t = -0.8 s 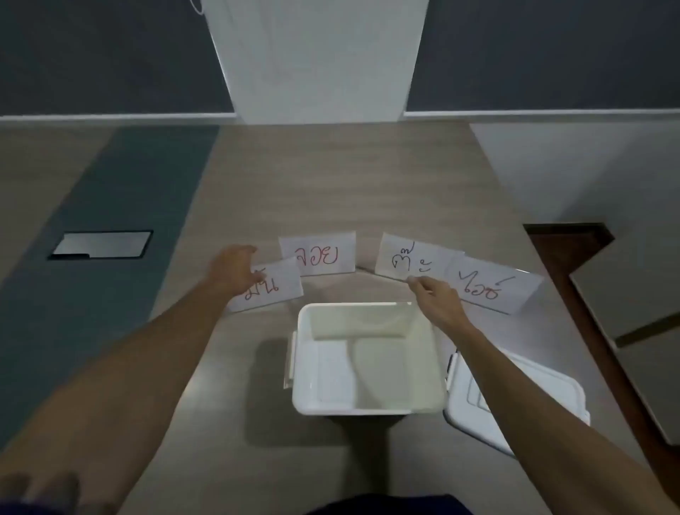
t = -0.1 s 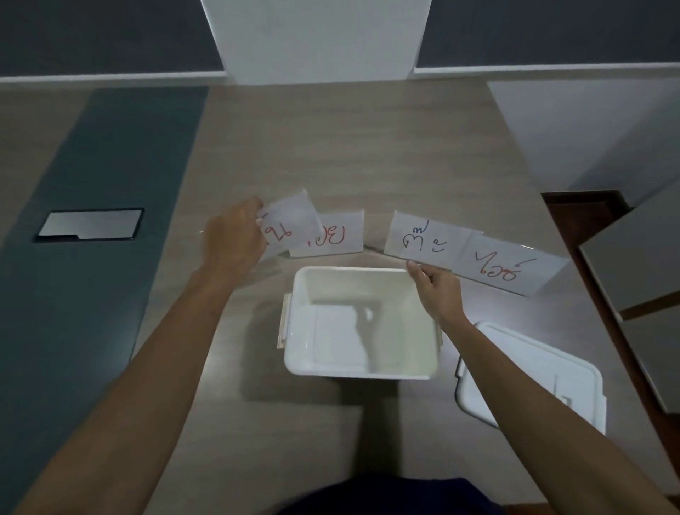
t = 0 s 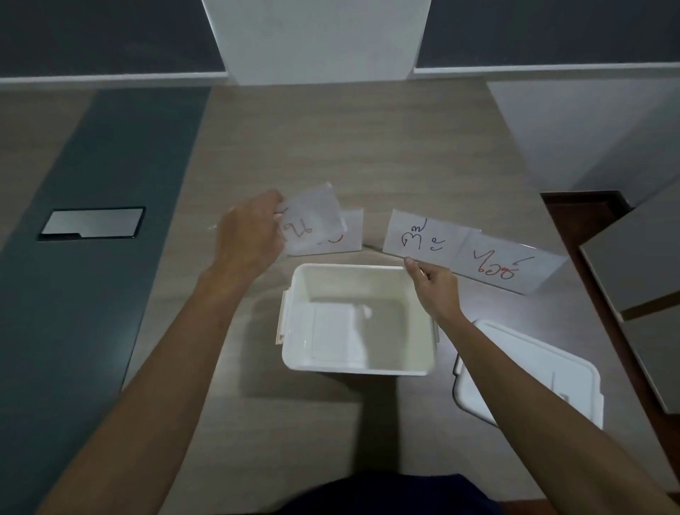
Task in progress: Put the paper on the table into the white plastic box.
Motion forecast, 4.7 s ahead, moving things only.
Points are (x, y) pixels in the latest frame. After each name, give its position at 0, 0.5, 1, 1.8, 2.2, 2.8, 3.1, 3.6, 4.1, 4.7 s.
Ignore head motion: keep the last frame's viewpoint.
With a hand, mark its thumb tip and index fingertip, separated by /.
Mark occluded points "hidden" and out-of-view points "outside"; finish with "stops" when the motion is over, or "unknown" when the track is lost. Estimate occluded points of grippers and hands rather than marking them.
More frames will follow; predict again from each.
white paper card with red writing มีน: (292, 221) (360, 367) (360, 367) (360, 367) hidden hidden hidden hidden hidden hidden
white paper card with red writing จอย: (334, 238) (334, 238) (331, 230) (378, 274) (385, 362) hidden hidden hidden hidden hidden
white paper card with dark writing ต๊ะ: (427, 238) (427, 238) (427, 238) (427, 238) (427, 238) (424, 239) (394, 205) (367, 337) hidden hidden
white paper card with red writing ไอซ์: (504, 263) (504, 263) (504, 263) (504, 263) (504, 263) (504, 263) (504, 263) (504, 263) (504, 263) (455, 207)
left hand: (274, 220)/(277, 209) (379, 351)/(356, 375) (338, 227)/(331, 216) (352, 270)/(358, 262) (381, 349)/(351, 372) (311, 292)/(306, 268) (309, 291)/(306, 267) (310, 290)/(307, 268) (331, 275)/(329, 254) (347, 266)/(346, 247)
right hand: (408, 260)/(403, 269) (409, 261)/(408, 263) (415, 263)/(420, 290) (417, 260)/(429, 289) (417, 261)/(430, 291) (434, 230)/(433, 219) (411, 202)/(409, 197) (371, 321)/(383, 334) (465, 240)/(469, 224) (486, 202)/(487, 188)

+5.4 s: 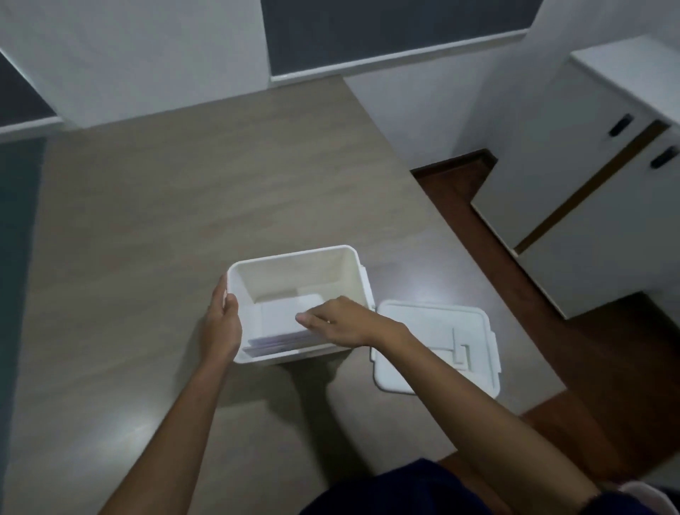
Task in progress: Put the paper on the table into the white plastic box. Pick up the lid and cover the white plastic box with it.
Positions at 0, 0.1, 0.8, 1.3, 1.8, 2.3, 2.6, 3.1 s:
white plastic lid: (438, 347) (438, 347) (464, 360) (486, 331) (328, 282) (291, 294) (266, 289) (264, 286)
left hand: (231, 296)/(225, 275) (232, 288)/(223, 275) (437, 339)/(418, 320) (461, 307)/(434, 279) (292, 276)/(250, 266) (252, 301)/(245, 313) (224, 299)/(202, 309) (212, 297)/(189, 296)
right hand: (300, 312)/(331, 333) (325, 289)/(326, 305) (480, 367)/(522, 347) (508, 336)/(541, 342) (365, 280)/(390, 265) (323, 275)/(349, 248) (298, 267)/(323, 275) (298, 267)/(329, 258)

